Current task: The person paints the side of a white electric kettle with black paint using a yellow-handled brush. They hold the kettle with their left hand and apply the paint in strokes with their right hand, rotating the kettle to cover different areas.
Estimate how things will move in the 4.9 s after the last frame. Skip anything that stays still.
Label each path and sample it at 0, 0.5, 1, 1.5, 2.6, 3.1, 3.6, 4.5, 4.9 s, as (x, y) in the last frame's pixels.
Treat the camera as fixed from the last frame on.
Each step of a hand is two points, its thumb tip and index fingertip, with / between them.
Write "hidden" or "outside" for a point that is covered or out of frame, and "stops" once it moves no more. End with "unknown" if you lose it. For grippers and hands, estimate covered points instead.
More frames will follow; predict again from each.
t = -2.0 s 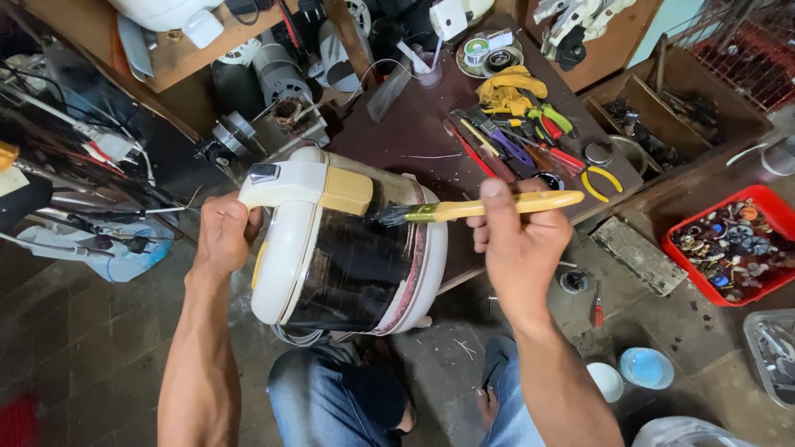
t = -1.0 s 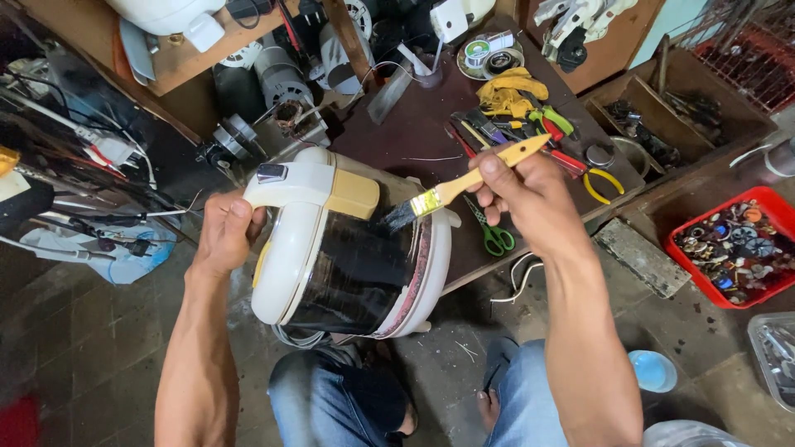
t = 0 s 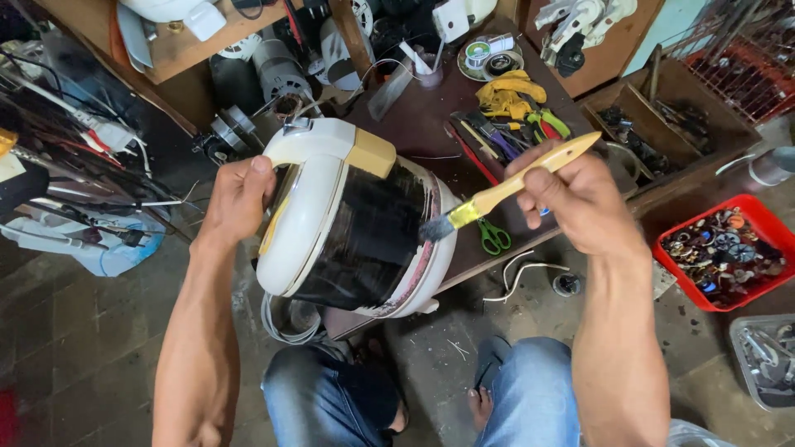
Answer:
white electric kettle with black-painted side: (356, 223) (356, 221) (356, 225) (357, 222) (361, 218) (351, 209) (354, 202) (350, 197) (346, 203)
yellow-handled paintbrush: (507, 187) (461, 206) (478, 172) (586, 113) (573, 166) (575, 166) (598, 171) (628, 175) (626, 186)
left hand: (263, 154)/(265, 203) (267, 148)/(272, 191) (268, 155)/(271, 196) (266, 166)/(258, 202) (275, 158)/(257, 215) (267, 151)/(250, 206) (261, 144)/(273, 189) (257, 140)/(270, 191) (257, 137)/(258, 193)
right hand: (528, 171)/(512, 168) (471, 193)/(459, 194) (486, 154)/(475, 157) (623, 96)/(602, 110) (564, 169)/(572, 174) (568, 168)/(571, 176) (589, 168)/(595, 168) (626, 166)/(629, 173) (643, 176)/(641, 190)

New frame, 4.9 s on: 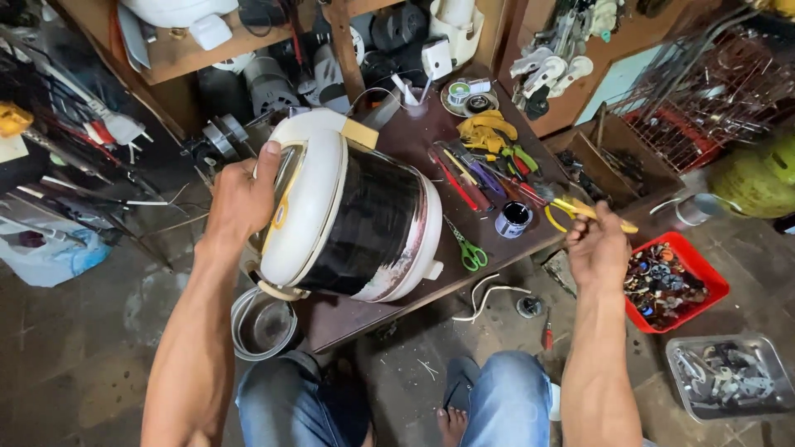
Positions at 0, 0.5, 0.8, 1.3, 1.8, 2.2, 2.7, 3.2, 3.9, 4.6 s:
yellow-handled paintbrush: (586, 212) (449, 209) (454, 185) (436, 212) (435, 189) (449, 170) (471, 147) (442, 254) (431, 216) (404, 273)
right hand: (600, 205)/(598, 217) (452, 203)/(451, 194) (457, 178)/(457, 173) (429, 222)/(428, 211) (435, 189)/(435, 179) (447, 167)/(448, 158) (475, 141)/(474, 137) (427, 264)/(426, 253) (427, 224)/(427, 213) (396, 279)/(402, 271)

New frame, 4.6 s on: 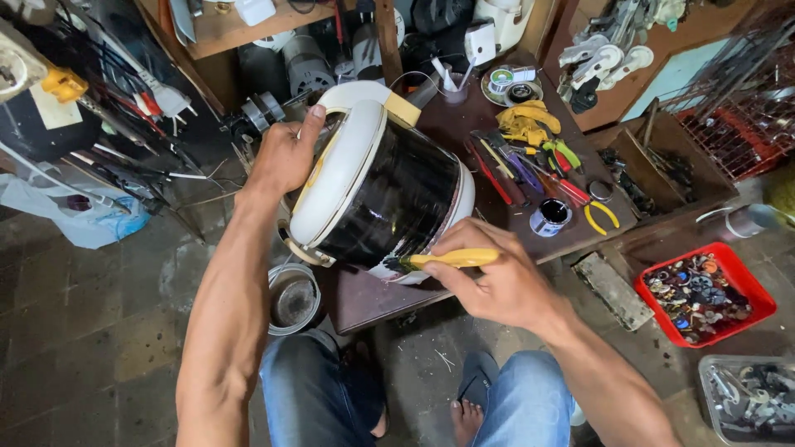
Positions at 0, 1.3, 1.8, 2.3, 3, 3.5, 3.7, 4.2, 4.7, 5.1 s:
white electric kettle with black-painted side: (378, 186) (378, 184) (377, 186) (377, 186) (375, 193) (373, 196) (373, 196) (374, 199) stops
yellow-handled paintbrush: (441, 261) (457, 229) (474, 220) (485, 209) (495, 198) (499, 194) (499, 192) (505, 188) (512, 179) (515, 174)
left hand: (318, 110)/(305, 159) (318, 106)/(304, 157) (316, 103)/(302, 157) (315, 106)/(302, 157) (312, 111)/(299, 160) (313, 119)/(298, 162) (311, 119)/(300, 163) (308, 122)/(298, 164) (305, 124)/(297, 167) (307, 129)/(298, 168)
right hand: (432, 266)/(439, 258) (450, 236)/(452, 227) (470, 224)/(468, 217) (480, 214)/(480, 203) (491, 204)/(493, 193) (495, 197)/(498, 185) (495, 195)/(498, 183) (498, 193)/(501, 179) (501, 187)/(506, 174) (505, 184)/(509, 169)

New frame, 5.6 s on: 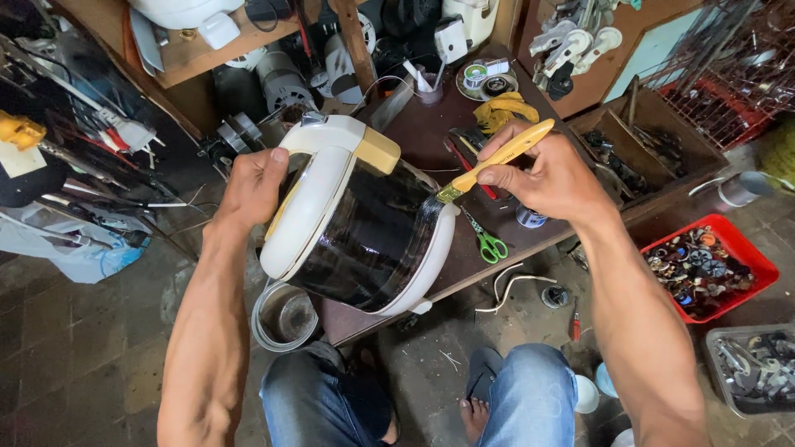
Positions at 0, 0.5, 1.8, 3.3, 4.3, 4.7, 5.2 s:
white electric kettle with black-painted side: (355, 216) (356, 218) (343, 237) (324, 281) (343, 268) (342, 281) (336, 281)
yellow-handled paintbrush: (488, 165) (491, 153) (479, 273) (479, 217) (519, 204) (590, 176) (562, 177)
left hand: (280, 148)/(274, 186) (279, 149)/(275, 187) (236, 198)/(243, 249) (202, 265)/(268, 242) (229, 281)/(259, 292) (228, 311)/(259, 312) (221, 301)/(252, 316)
right hand: (478, 177)/(482, 160) (484, 164)/(488, 146) (467, 287)/(482, 268) (482, 229)/(484, 209) (530, 213)/(528, 191) (589, 166)/(585, 179) (552, 174)/(561, 201)

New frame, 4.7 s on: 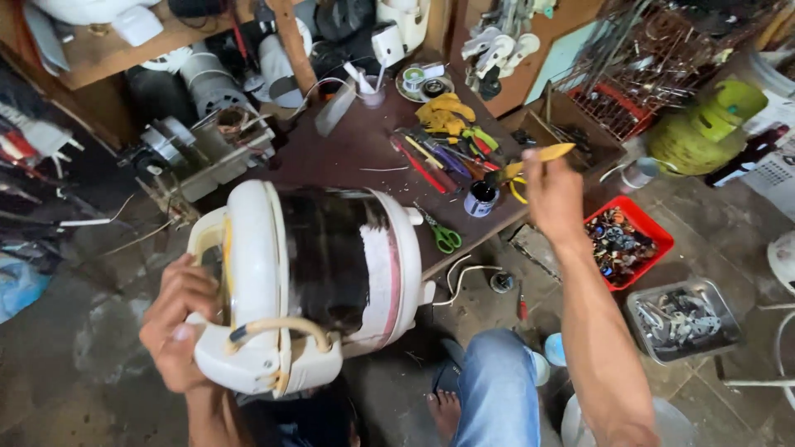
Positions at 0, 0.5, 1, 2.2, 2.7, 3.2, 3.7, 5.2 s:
white electric kettle with black-painted side: (311, 281) (304, 281) (304, 280) (309, 280) (293, 280) (285, 278) (288, 278) (294, 272)
yellow-handled paintbrush: (529, 163) (505, 166) (496, 171) (536, 174) (561, 179) (442, 324) (415, 318) (400, 395)
left hand: (187, 326)/(220, 326) (177, 315)/(213, 331) (176, 321)/(213, 332) (185, 325)/(211, 332) (171, 324)/(197, 328) (165, 312)/(191, 328) (168, 314)/(190, 329) (172, 311)/(201, 323)
right hand: (528, 153)/(525, 166) (496, 165)/(506, 189) (490, 174)/(494, 190) (540, 164)/(536, 168) (584, 171)/(569, 175) (444, 330)/(434, 314) (410, 320)/(402, 301) (397, 400)/(405, 385)

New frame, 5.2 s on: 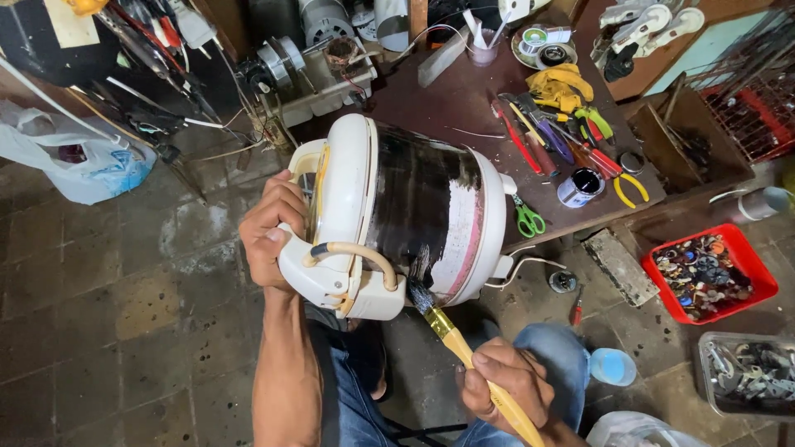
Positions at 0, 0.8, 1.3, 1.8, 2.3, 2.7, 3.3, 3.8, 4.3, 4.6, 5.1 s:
yellow-handled paintbrush: (473, 364) (475, 368) (503, 335) (505, 321) (499, 309) (497, 301) (480, 289) (471, 268) (467, 248) (465, 247) (463, 273)
right hand: (470, 368)/(481, 356) (471, 373)/(476, 360) (503, 344)/(514, 324) (500, 332)/(510, 309) (492, 323)/(503, 297) (492, 313)/(505, 291) (487, 304)/(498, 284) (482, 280)/(486, 260) (467, 256)/(467, 237) (465, 257)/(468, 233) (460, 282)/(473, 257)

